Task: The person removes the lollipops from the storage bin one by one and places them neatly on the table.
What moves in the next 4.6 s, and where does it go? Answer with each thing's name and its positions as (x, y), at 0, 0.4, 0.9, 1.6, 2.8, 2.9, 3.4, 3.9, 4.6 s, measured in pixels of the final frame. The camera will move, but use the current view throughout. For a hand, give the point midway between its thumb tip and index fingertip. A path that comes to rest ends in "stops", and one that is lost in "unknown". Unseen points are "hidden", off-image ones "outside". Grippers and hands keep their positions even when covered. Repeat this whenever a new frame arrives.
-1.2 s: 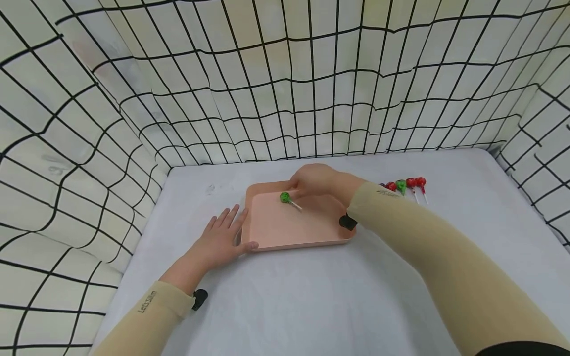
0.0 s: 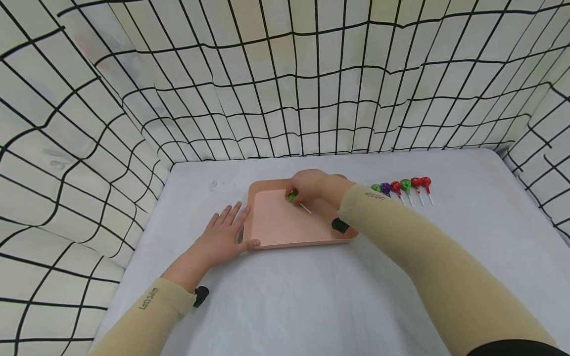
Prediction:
green lollipop: (294, 199) (296, 198) (303, 190) (332, 179) (413, 178) (419, 177) (439, 180) stops
right hand: (279, 202) (280, 198) (287, 188) (316, 177) (395, 173) (402, 172) (420, 175) stops

